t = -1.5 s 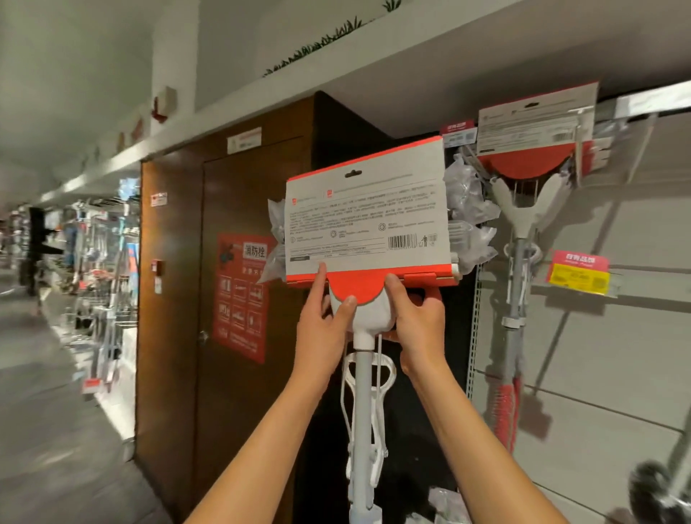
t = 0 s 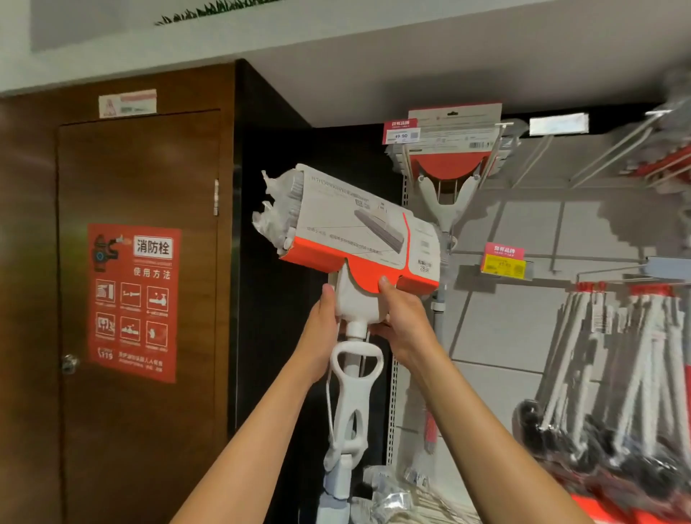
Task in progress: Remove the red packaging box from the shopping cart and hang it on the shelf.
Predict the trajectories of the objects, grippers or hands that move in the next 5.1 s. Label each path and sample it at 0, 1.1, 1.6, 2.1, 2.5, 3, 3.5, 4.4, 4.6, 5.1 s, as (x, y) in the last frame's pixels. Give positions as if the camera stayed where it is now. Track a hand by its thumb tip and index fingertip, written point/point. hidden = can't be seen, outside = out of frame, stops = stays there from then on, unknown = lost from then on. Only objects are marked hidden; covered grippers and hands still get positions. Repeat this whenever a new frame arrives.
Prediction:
sponge mop with red and white sleeve: (358, 300) (460, 279) (485, 243) (464, 188) (447, 152) (447, 142) (462, 139) (456, 121) (453, 115) (454, 129)
left hand: (332, 285)/(358, 287) (444, 290)/(415, 249) (468, 247)/(443, 206) (458, 192)/(437, 154) (438, 156)/(419, 121) (440, 149)/(423, 114) (449, 174)/(441, 150) (450, 181)/(439, 158) (445, 179)/(434, 154) (448, 180)/(440, 159)
right hand: (380, 277)/(365, 284) (466, 263)/(479, 249) (489, 225)/(524, 183) (478, 169)/(511, 133) (457, 165)/(478, 129) (457, 174)/(459, 159) (480, 167)/(485, 148) (468, 155)/(473, 133) (463, 174)/(470, 145) (462, 181)/(460, 154)

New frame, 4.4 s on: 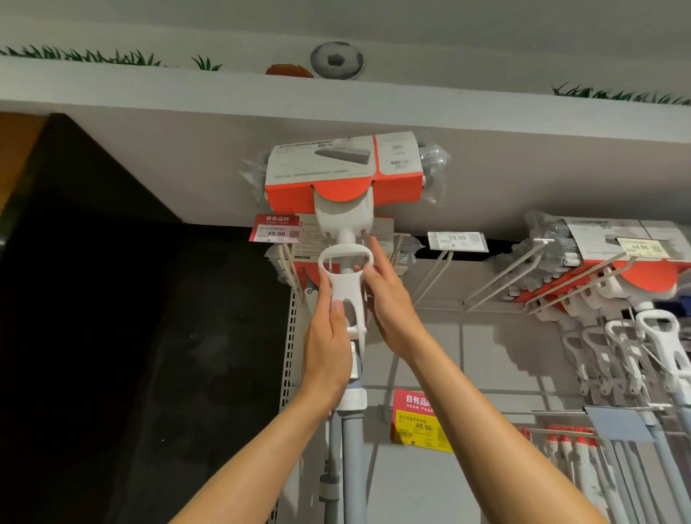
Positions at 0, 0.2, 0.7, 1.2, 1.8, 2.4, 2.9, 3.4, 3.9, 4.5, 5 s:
sponge mop with red and white sleeve: (344, 216) (340, 207) (343, 228) (342, 254) (339, 274) (338, 276) (338, 281) (337, 282) (328, 287) (309, 388) (309, 388)
left hand: (339, 296)/(323, 263) (332, 292)/(316, 257) (337, 294)/(327, 266) (335, 311)/(327, 287) (329, 339)/(322, 312) (328, 393)/(343, 404) (328, 396)/(345, 411) (317, 406)/(324, 390) (315, 417)/(325, 399) outside/(245, 519) outside
right hand: (362, 262)/(367, 236) (357, 288)/(364, 250) (356, 297)/(353, 262) (350, 315)/(354, 283) (349, 338)/(356, 300) (345, 359)/(342, 356) (341, 362)/(333, 367) (339, 379)/(337, 372) (344, 408)/(332, 395) outside/(323, 494) outside

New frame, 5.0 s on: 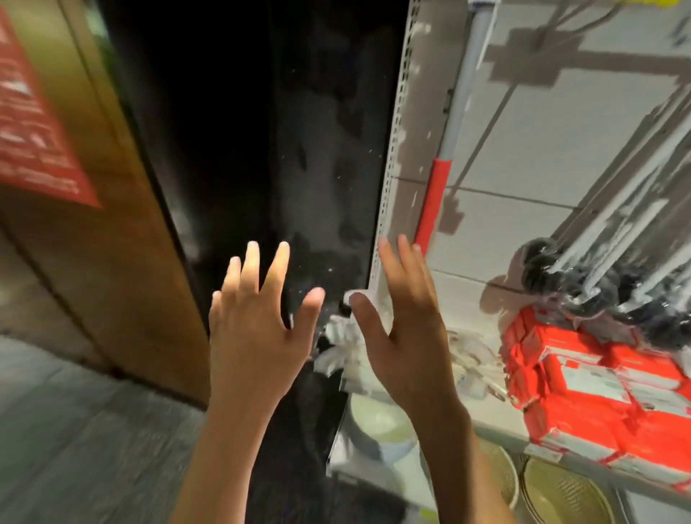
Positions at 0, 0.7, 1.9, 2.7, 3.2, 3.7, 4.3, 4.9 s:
left hand: (316, 285)/(283, 248) outside unknown
right hand: (354, 287)/(381, 234) outside unknown

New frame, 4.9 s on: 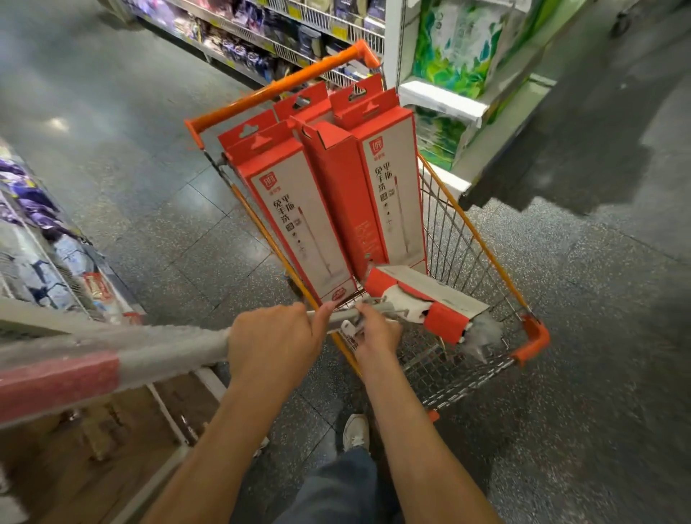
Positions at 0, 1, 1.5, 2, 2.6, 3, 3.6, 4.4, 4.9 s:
sponge mop with bubble-wrapped handle: (397, 305) (538, 376) hidden hidden hidden hidden hidden hidden hidden
left hand: (333, 301)/(300, 319) outside/(238, 480) outside unknown
right hand: (354, 308)/(371, 309) (376, 357)/(438, 325) outside unknown

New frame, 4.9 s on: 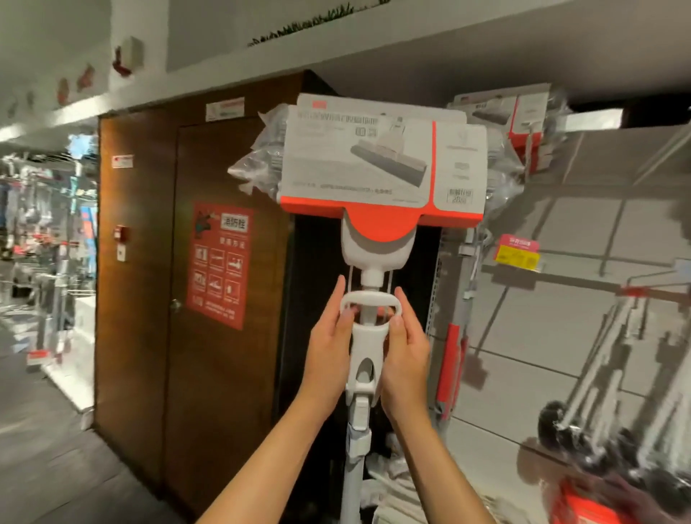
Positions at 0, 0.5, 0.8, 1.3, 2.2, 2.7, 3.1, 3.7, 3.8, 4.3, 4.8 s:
sponge mop with bubble-wrapped handle: (377, 248) (408, 195) (451, 178) (515, 136) (489, 118) (477, 120) (481, 125) (475, 143) (475, 145) (477, 155) (476, 157)
left hand: (356, 304)/(347, 274) (404, 304)/(379, 266) (438, 277)/(425, 243) (494, 217)/(483, 187) (474, 184)/(470, 159) (466, 178)/(464, 153) (471, 182)/(466, 159) (466, 188)/(463, 169) (466, 192)/(463, 172) (468, 203)/(465, 184) (465, 208)/(462, 187)
right hand: (394, 313)/(398, 287) (438, 260)/(436, 236) (473, 236)/(472, 215) (511, 229)/(525, 191) (491, 192)/(498, 158) (480, 189)/(485, 155) (484, 193)/(492, 158) (478, 199)/(483, 168) (477, 204)/(482, 171) (480, 214)/(487, 180) (477, 215)/(486, 187)

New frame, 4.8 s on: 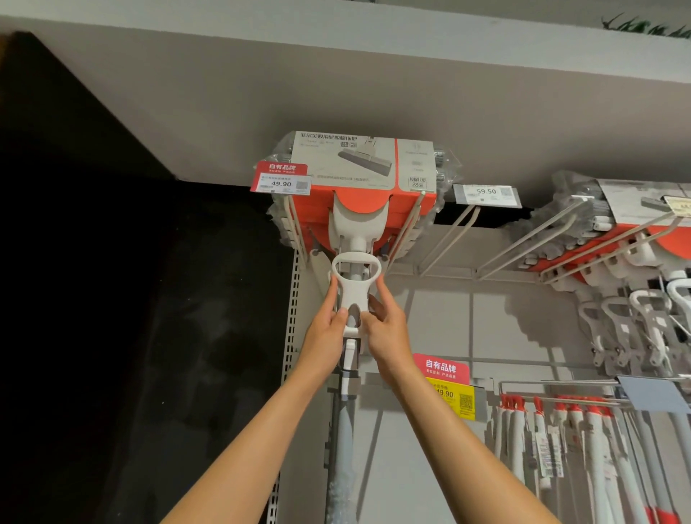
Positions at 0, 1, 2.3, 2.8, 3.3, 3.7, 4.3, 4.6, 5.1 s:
sponge mop with bubble-wrapped handle: (360, 224) (336, 324) hidden hidden hidden hidden hidden hidden hidden
left hand: (344, 306)/(336, 272) (278, 506)/(255, 432) unknown
right hand: (360, 318)/(369, 273) (315, 480)/(340, 420) unknown

